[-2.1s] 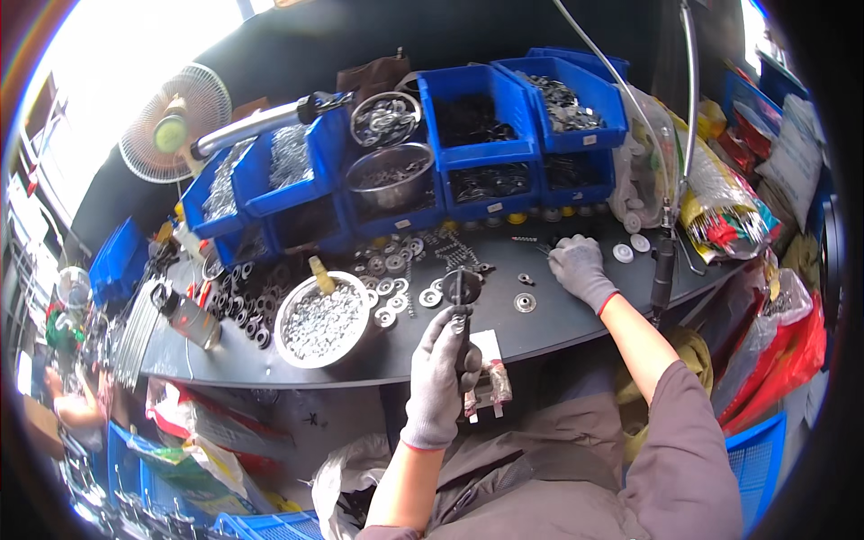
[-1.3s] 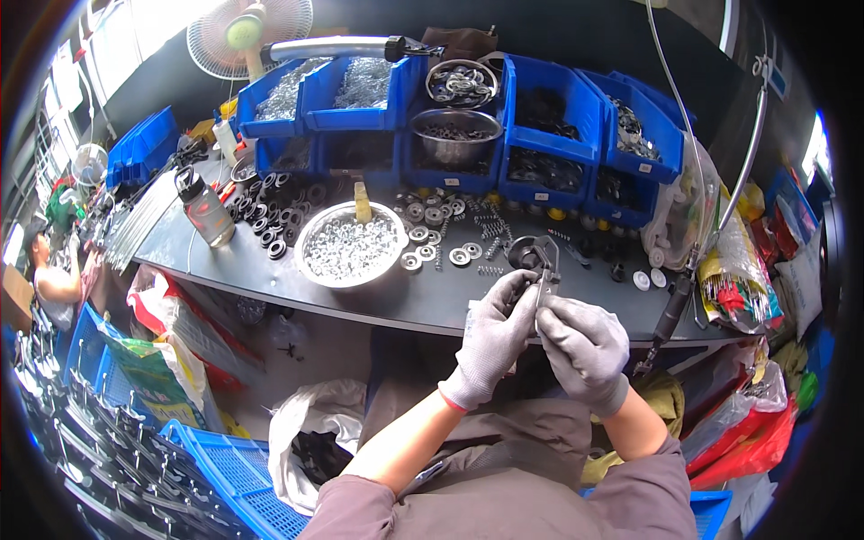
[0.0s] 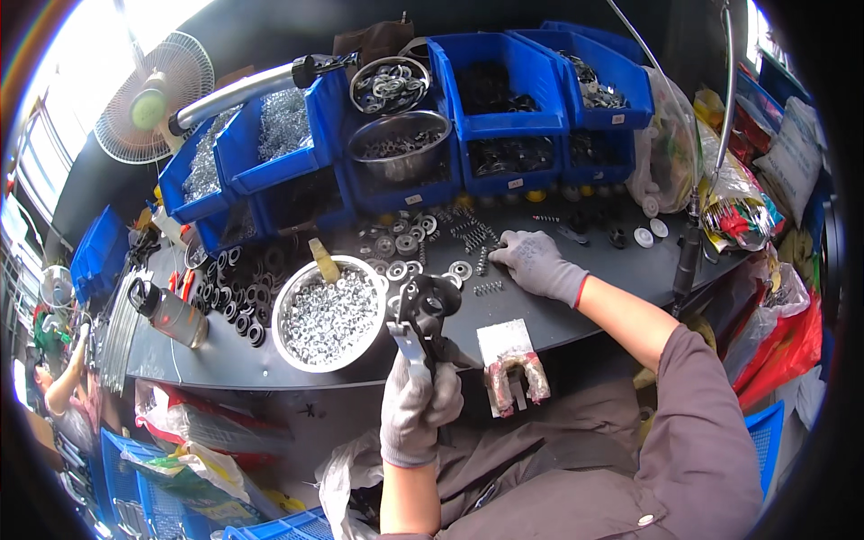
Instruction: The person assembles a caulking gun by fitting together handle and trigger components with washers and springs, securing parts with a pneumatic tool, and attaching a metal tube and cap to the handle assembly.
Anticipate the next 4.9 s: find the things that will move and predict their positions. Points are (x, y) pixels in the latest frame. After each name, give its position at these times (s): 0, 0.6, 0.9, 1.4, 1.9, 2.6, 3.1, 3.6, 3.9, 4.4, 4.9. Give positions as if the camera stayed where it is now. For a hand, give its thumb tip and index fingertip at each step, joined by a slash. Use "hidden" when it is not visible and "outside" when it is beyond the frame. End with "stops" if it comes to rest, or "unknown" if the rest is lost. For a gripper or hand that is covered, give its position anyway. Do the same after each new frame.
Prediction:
black caulking gun handle: (424, 321) (418, 319) (472, 330) (517, 331) (549, 337) (539, 329) (546, 323) (524, 311) (544, 319) (454, 361) (466, 413)
small metal bushing: (497, 246) (500, 254) (501, 306) (546, 319) (567, 337) hidden hidden hidden hidden hidden hidden
long metal rod: hidden hidden hidden hidden hidden hidden (701, 223) (722, 305) (777, 309) (625, 256) (602, 374)
left hand: (415, 374)/(432, 322) (410, 378)/(421, 332) (452, 385)/(485, 333) (509, 401)/(520, 361) (541, 421)/(539, 362) (561, 406)/(520, 329) (568, 393)/(535, 315) (549, 375)/(514, 314) (561, 388)/(524, 312) (429, 428)/(465, 365) (398, 463)/(484, 403)
right hand: (506, 265)/(496, 258) (507, 257)/(506, 252) (517, 316)/(510, 304) (557, 331)/(553, 321) (575, 344)/(569, 346) (691, 280)/(688, 271) (698, 221)/(708, 224) (727, 376)/(729, 381) (814, 364)/(813, 363) (687, 290)/(677, 270) (649, 374)/(628, 364)

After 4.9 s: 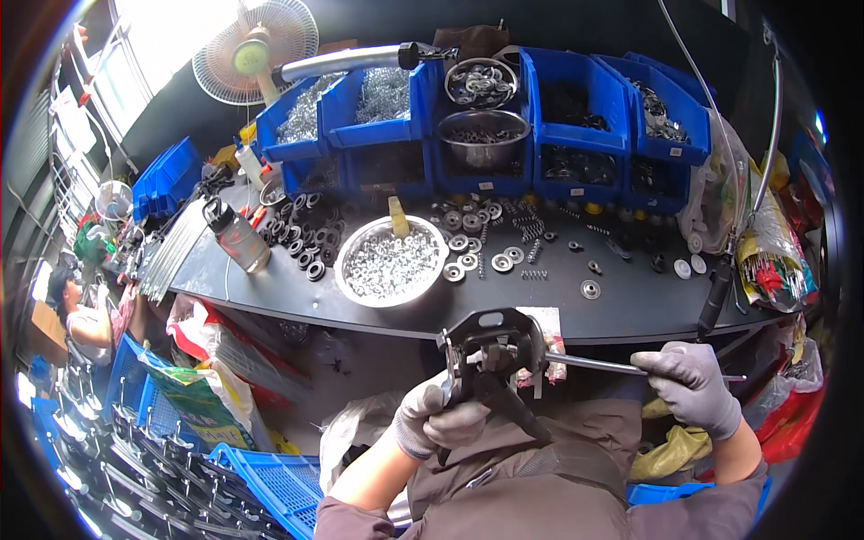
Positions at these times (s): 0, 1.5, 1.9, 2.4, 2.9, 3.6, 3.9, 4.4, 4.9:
black caulking gun handle: (491, 356) (552, 401) (544, 395) (537, 391) (539, 389) (525, 394) (529, 398) (536, 386) (510, 222)
long metal rod: (614, 367) (615, 415) (602, 422) (612, 398) (600, 411) (583, 420) (595, 393) (584, 383) (476, 309)
left hand: (422, 384)/(508, 356) (498, 402)/(543, 413) (489, 392)/(539, 410) (486, 389)/(530, 400) (488, 382)/(529, 405) (473, 386)/(522, 406) (474, 398)/(534, 410) (472, 397)/(531, 400) (510, 258)/(510, 208)
right hand: (656, 380)/(639, 361) (638, 430)/(623, 424) (619, 441)/(605, 429) (630, 410)/(621, 392) (611, 432)/(599, 408) (597, 428)/(580, 435) (609, 403)/(599, 382) (640, 395)/(626, 394) (642, 299)/(625, 257)

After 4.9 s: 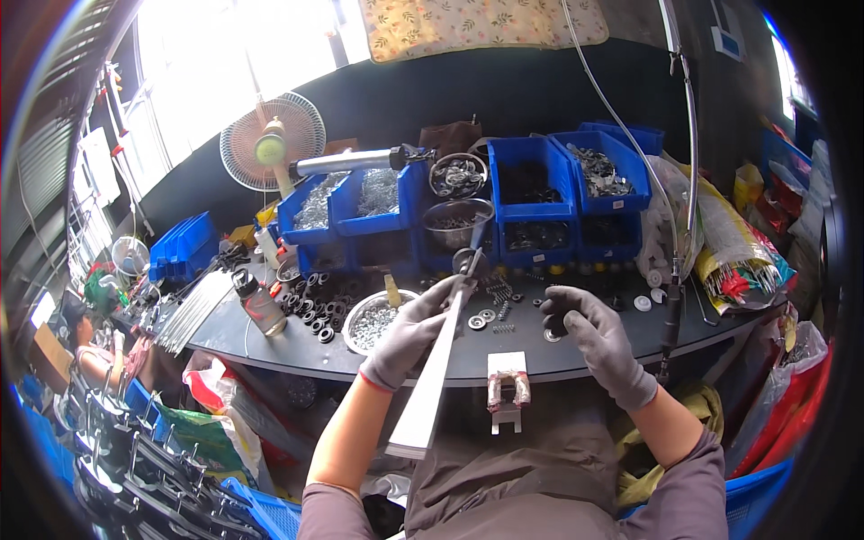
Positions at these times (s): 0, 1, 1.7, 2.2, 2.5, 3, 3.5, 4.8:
black caulking gun handle: (462, 281) (449, 293) (443, 297) (443, 299) (440, 297) (456, 338) (503, 430) (501, 421)
long metal rod: (443, 344) (508, 341) (501, 351) (503, 357) (500, 355) (514, 368) (510, 420) hidden
left hand: (460, 303)/(465, 272) (459, 333)/(431, 289) (452, 344)/(418, 292) (449, 350)/(414, 292) (448, 348)/(411, 292) (435, 439)/(427, 346) (505, 452)/(508, 438) (499, 410)/(510, 389)
right hand: (564, 318)/(550, 292) (554, 392)/(544, 369) (552, 392)/(538, 376) (555, 404)/(533, 400) (553, 399)/(536, 388) (557, 399)/(554, 397) (507, 460)/(506, 458) (671, 460)/(675, 455)

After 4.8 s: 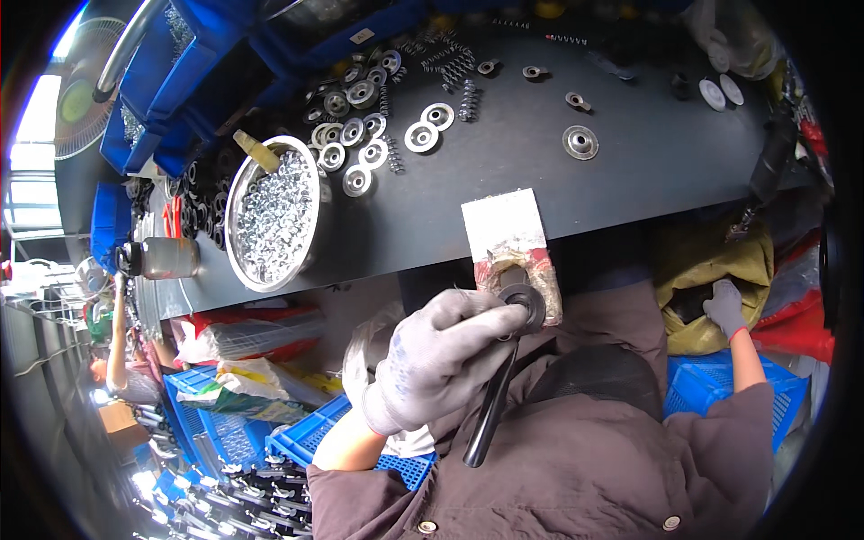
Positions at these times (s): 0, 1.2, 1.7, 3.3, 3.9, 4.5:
black caulking gun handle: (510, 331) (536, 315) (521, 323) (526, 359) (531, 376) (516, 371)
black round cap: hidden (556, 134) (559, 132) (531, 307) (538, 308) (527, 299)
gray perforated disc: hidden hidden (556, 137) (544, 292) (526, 307) (518, 303)
left hand: (503, 345)/(519, 313) (241, 253)/(239, 258) (531, 331)/(520, 275) (554, 343)/(531, 249) (557, 344)/(541, 257) (552, 338)/(537, 254)
right hand: (712, 302)/(715, 294) (562, 177)/(555, 138) (574, 170)/(568, 152) (572, 316)/(558, 290) (541, 340)/(541, 322) (538, 347)/(537, 324)

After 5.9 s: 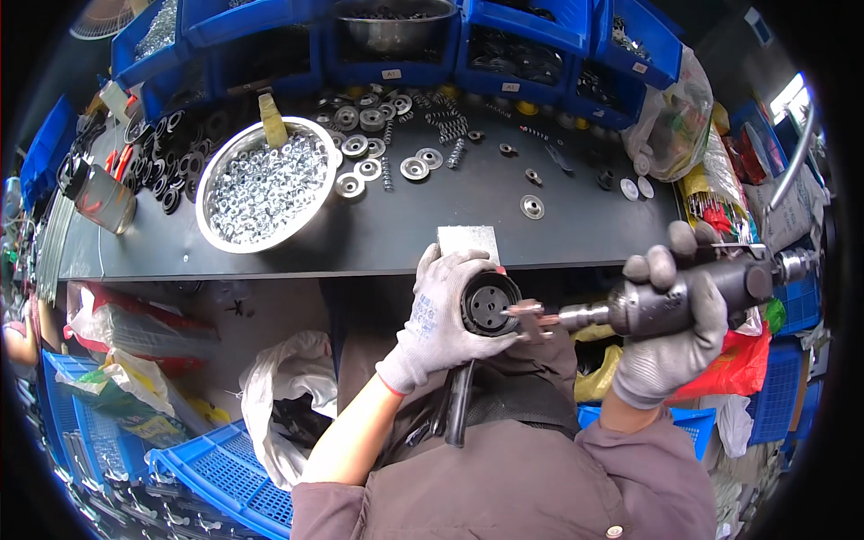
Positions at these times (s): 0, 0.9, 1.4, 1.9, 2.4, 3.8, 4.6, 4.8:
black caulking gun handle: (464, 369) (479, 388) (485, 393) (488, 396) (481, 387) (422, 356) (426, 385) (430, 394)
black round cap: (490, 304) (509, 318) (517, 325) (519, 326) (508, 320) (453, 290) (454, 319) (461, 325)
gray perforated disc: (490, 306) (505, 320) (511, 324) (512, 325) (503, 322) (454, 292) (456, 319) (462, 325)
pneumatic driver: (682, 298) (637, 293) (613, 252) (589, 242) (612, 251) (699, 277) (689, 225) (689, 225)
left hand: (507, 336)/(495, 268) (511, 344)/(501, 270) (514, 342)/(507, 272) (517, 339)/(504, 271) (515, 339)/(502, 272) (483, 351)/(455, 247) (490, 339)/(484, 264) (497, 344)/(488, 271)
right hand: (708, 287)/(702, 220) (632, 311)/(664, 212) (601, 313)/(608, 228) (542, 280)/(556, 188) (561, 276)/(562, 214) (660, 289)/(667, 217) (470, 327)/(468, 317) (433, 318)/(428, 309)

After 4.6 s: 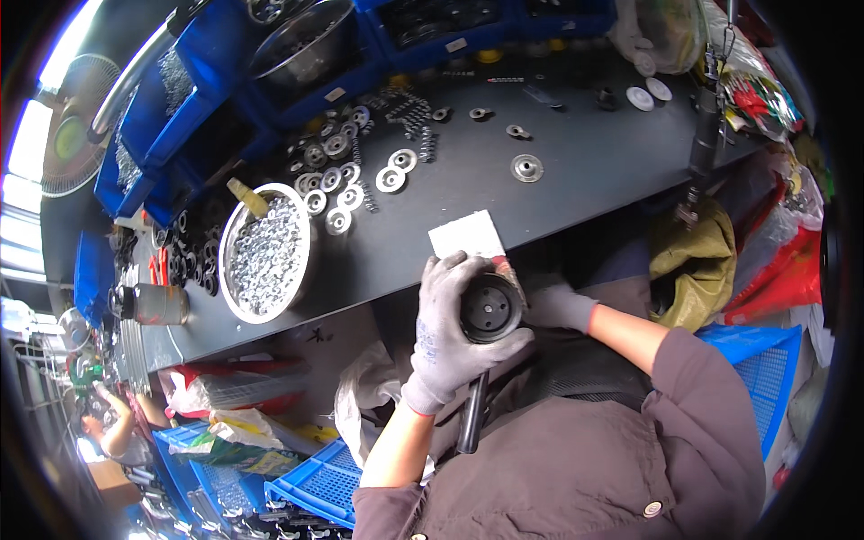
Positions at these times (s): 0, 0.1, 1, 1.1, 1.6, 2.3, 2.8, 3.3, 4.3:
black caulking gun handle: (479, 378) (484, 386) (502, 331) (502, 331) (502, 331) (504, 356) (510, 376) (513, 373) (503, 381)
long metal rod: hidden hidden (532, 278) (525, 263) (490, 288) (521, 268) (513, 281) (518, 284) (526, 289)
black round cap: (489, 308) (497, 312) (504, 291) (504, 291) (504, 291) (527, 292) hidden hidden hidden
gray perforated disc: (489, 309) (496, 314) (503, 294) (503, 294) (503, 294) hidden hidden hidden hidden
small silver nut: hidden hidden hidden hidden (369, 242) (496, 290) (501, 294) (501, 302) (518, 293)
left hand: (516, 331)/(481, 260) (522, 335)/(487, 267) (400, 289)/(363, 221) (308, 246)/(299, 221) (357, 250)/(368, 243) (484, 312)/(487, 268) (510, 309)/(518, 283) (511, 307)/(520, 264) (514, 307)/(523, 291)
right hand: (519, 303)/(517, 291) (480, 304)/(475, 295) (513, 267)/(493, 269) (521, 284)/(511, 272) (584, 255)/(579, 229) (520, 293)/(494, 262) (509, 310)/(480, 285) (501, 325)/(473, 302) (580, 317)/(503, 263)

